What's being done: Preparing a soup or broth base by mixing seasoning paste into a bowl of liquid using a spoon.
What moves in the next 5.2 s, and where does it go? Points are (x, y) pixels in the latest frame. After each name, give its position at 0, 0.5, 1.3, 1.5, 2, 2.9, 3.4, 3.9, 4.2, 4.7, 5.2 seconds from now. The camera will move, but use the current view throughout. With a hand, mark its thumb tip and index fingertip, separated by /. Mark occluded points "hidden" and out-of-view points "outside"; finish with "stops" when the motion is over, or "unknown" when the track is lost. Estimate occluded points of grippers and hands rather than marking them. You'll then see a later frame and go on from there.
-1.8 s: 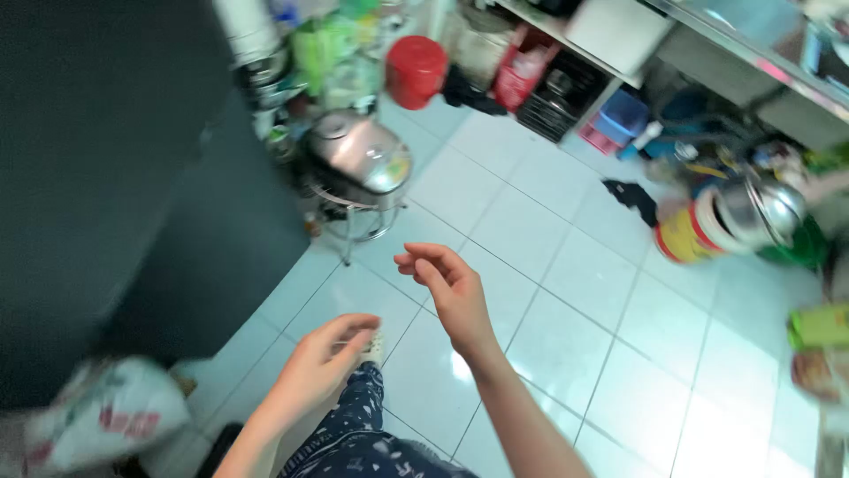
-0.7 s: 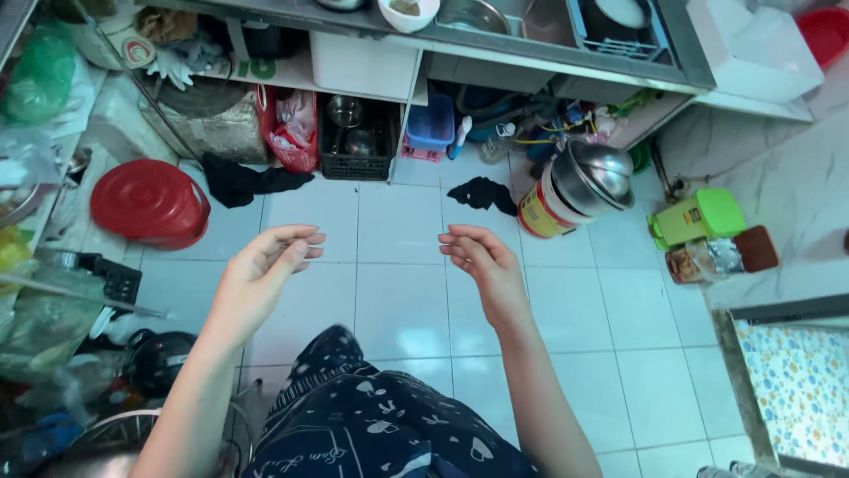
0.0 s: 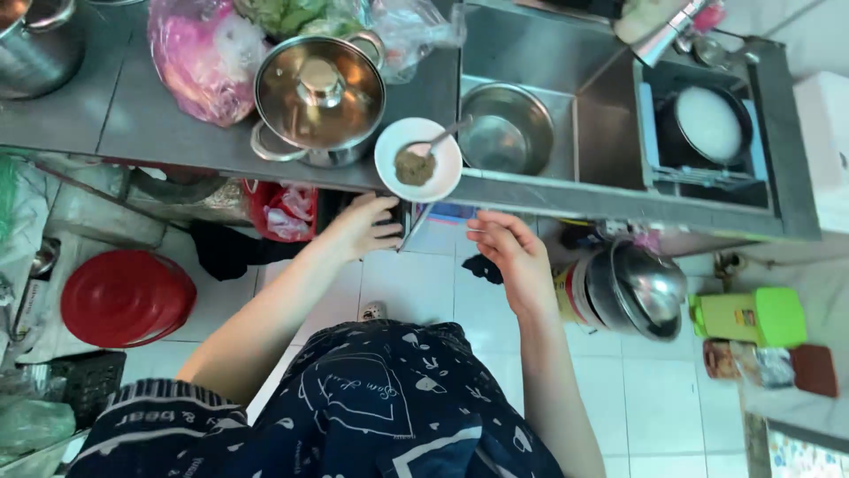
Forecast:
white bowl: (418, 161) (450, 158) (486, 93) stops
glass pot lid: (320, 92) (320, 92) outside outside (482, 9) (549, 35) (600, 26) (623, 57) (650, 95) (730, 111) (739, 130)
pink plastic bag of food: (206, 56) (206, 56) (206, 56) (206, 56) (288, 36) (277, 50) (266, 23) outside outside outside (573, 68)
left hand: (392, 202)/(381, 195) (423, 199)/(417, 185) (299, 140)/(298, 143) (317, 119)/(322, 122) (273, 63)/(273, 66) (269, 23)/outside unknown
right hand: (493, 226)/(481, 216) (393, 98)/(387, 51) outside outside outside/(473, 9) (571, 29)/(536, 33) (620, 24)/(584, 26) (644, 58)/(607, 56) (671, 99)/(638, 91) (751, 119)/(720, 101) (765, 131)/(731, 125)

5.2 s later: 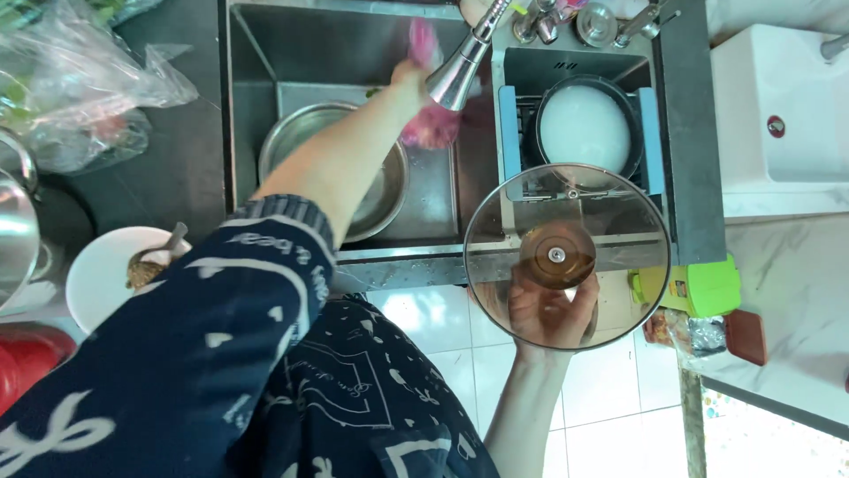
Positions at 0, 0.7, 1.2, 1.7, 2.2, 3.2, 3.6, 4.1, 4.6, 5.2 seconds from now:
white bowl: (119, 272) (119, 272) (119, 272) (119, 272) (119, 272) (332, 330) (476, 297) (579, 230) (620, 198) (632, 167)
metal spoon: (167, 247) (167, 247) (167, 247) (167, 247) (167, 247) (383, 313) (523, 281) (616, 225) (646, 193) (663, 161)
glass pot lid: (566, 256) (418, 218) (268, 249) (37, 406) outside hidden hidden hidden hidden hidden
pink plastic bag of food: (428, 106) (438, 175) stops
black pot of cloudy water: (585, 129) (585, 129) (585, 129) (585, 129) (585, 129) (585, 129) (585, 129) (585, 129) (585, 129) (577, 234)
slim gooseneck tap: (643, 23) (643, 23) (643, 23) (643, 23) (643, 23) (643, 23) (643, 23) (643, 23) (678, 106) (677, 132)
left hand: (450, 95)/(451, 81) (274, 184)/(305, 175) (69, 392)/(95, 355) outside/(37, 450) outside unknown
right hand: (589, 270)/(562, 244) (455, 217)/(412, 200) (295, 232)/(247, 247) (40, 363)/(29, 387) (289, 299)/(291, 289) (385, 350)/(398, 317) (519, 328)/(521, 296) (748, 185)/(751, 173) (715, 136)/(692, 153) (575, 260)/(579, 243)

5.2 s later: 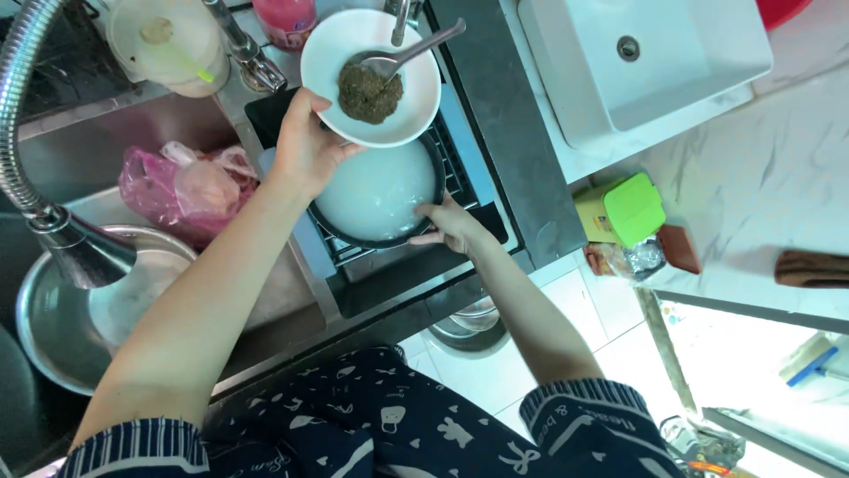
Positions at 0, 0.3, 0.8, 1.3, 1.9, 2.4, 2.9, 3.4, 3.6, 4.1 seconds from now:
white bowl: (370, 78) (366, 78) (378, 71) (392, 75) (380, 90) (378, 103) (365, 99) (362, 105) (362, 106) (365, 113)
metal spoon: (410, 52) (406, 52) (422, 41) (428, 47) (411, 62) (415, 74) (403, 67) (384, 96) (401, 103) (397, 107)
black pot of cloudy water: (377, 186) (382, 184) (454, 186) (575, 181) (583, 196) stops
left hand: (322, 98)/(342, 86) (316, 97)/(342, 83) (320, 88)/(347, 62) (331, 92)/(356, 68) (329, 114)/(351, 88) (330, 124)/(352, 108) (325, 125)/(342, 107) (327, 130)/(334, 102) (327, 130)/(330, 99) (328, 136)/(335, 107)
right hand: (415, 211)/(424, 186) (429, 212)/(437, 180) (495, 236)/(499, 222) (581, 241)/(591, 235) (514, 233)/(519, 211) (443, 22)/(420, 14) (464, 54)/(428, 41) (411, 110)/(404, 98) (432, 116)/(430, 104) (425, 126)/(420, 117)

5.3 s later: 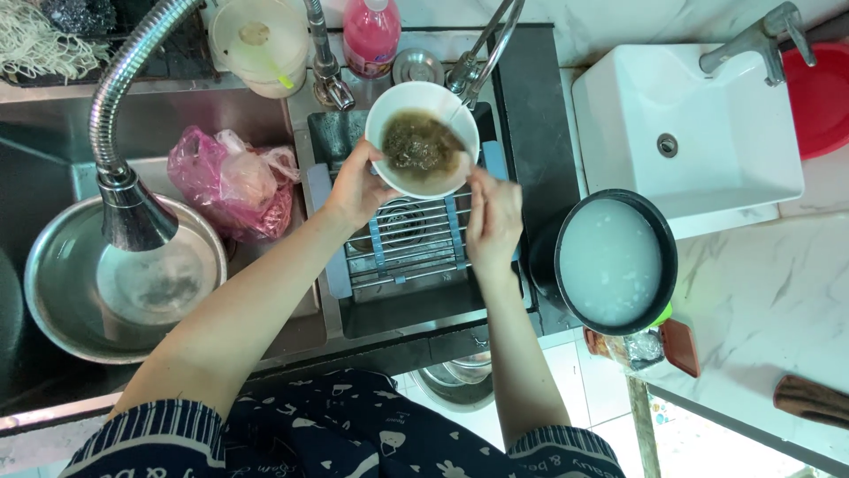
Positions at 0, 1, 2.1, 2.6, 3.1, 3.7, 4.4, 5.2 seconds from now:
metal spoon: (458, 157) (460, 149) (459, 153) (455, 186) (467, 159) (460, 136) (458, 150) (469, 170)
left hand: (379, 153)/(387, 124) (385, 161)/(394, 130) (384, 156)/(395, 128) (390, 164)/(395, 128) (387, 165)/(393, 132) (388, 163)/(396, 134) (387, 161)/(397, 138) (386, 158)/(400, 140)
right hand: (473, 187)/(468, 175) (493, 171)/(490, 162) (488, 189)/(485, 179) (490, 188)/(477, 184) (486, 181)/(484, 168) (496, 172)/(492, 157) (495, 177)/(487, 162) (499, 181)/(486, 173)

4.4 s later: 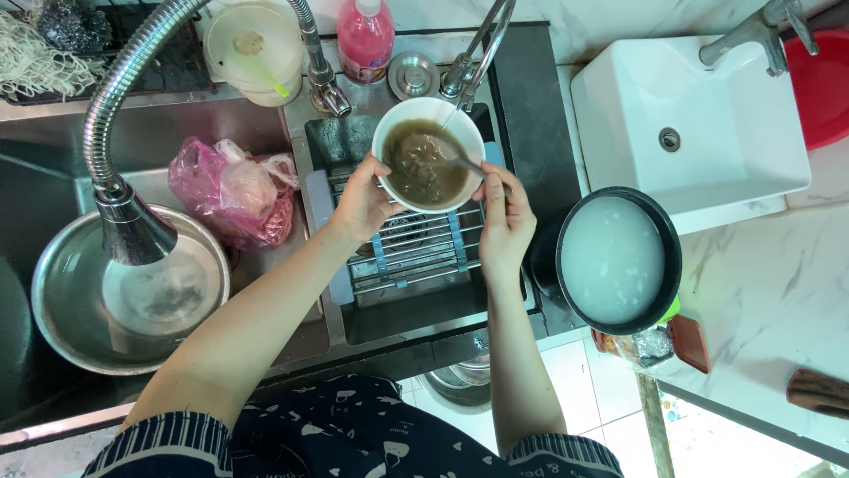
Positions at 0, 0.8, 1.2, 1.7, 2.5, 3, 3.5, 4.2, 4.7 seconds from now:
metal spoon: (455, 155) (467, 175) (467, 160) (453, 174) (453, 190) (460, 136) (461, 184) (472, 188) (472, 188)
right hand: (493, 181)/(484, 167) (497, 185)/(484, 178) (484, 182)/(478, 169) (492, 188)/(480, 181) (480, 193)/(466, 188) (486, 179)/(479, 163) (483, 188)/(470, 180) (516, 144)/(489, 134) (479, 127)/(479, 109)

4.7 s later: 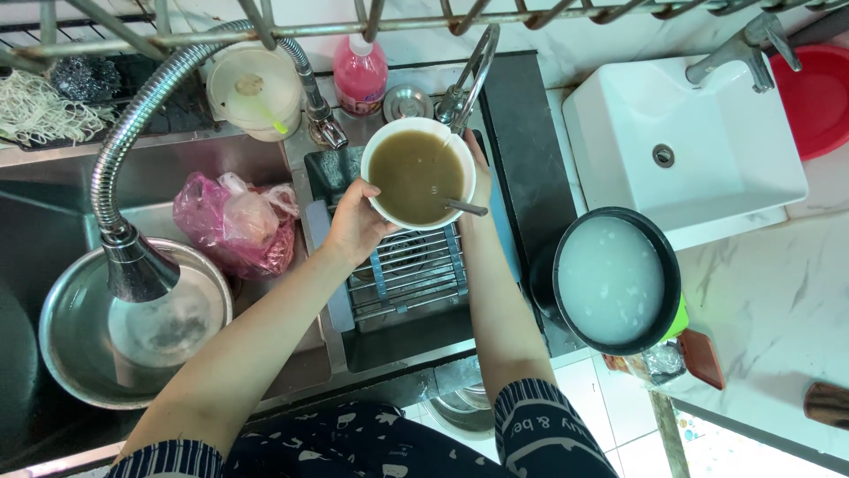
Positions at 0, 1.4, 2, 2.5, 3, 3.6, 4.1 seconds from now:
right hand: (468, 147)/(467, 130) (461, 132)/(465, 135) (457, 131)/(462, 137) (460, 131)/(463, 136) (460, 133)/(462, 136) (459, 132)/(460, 136) (479, 104)/(478, 104)

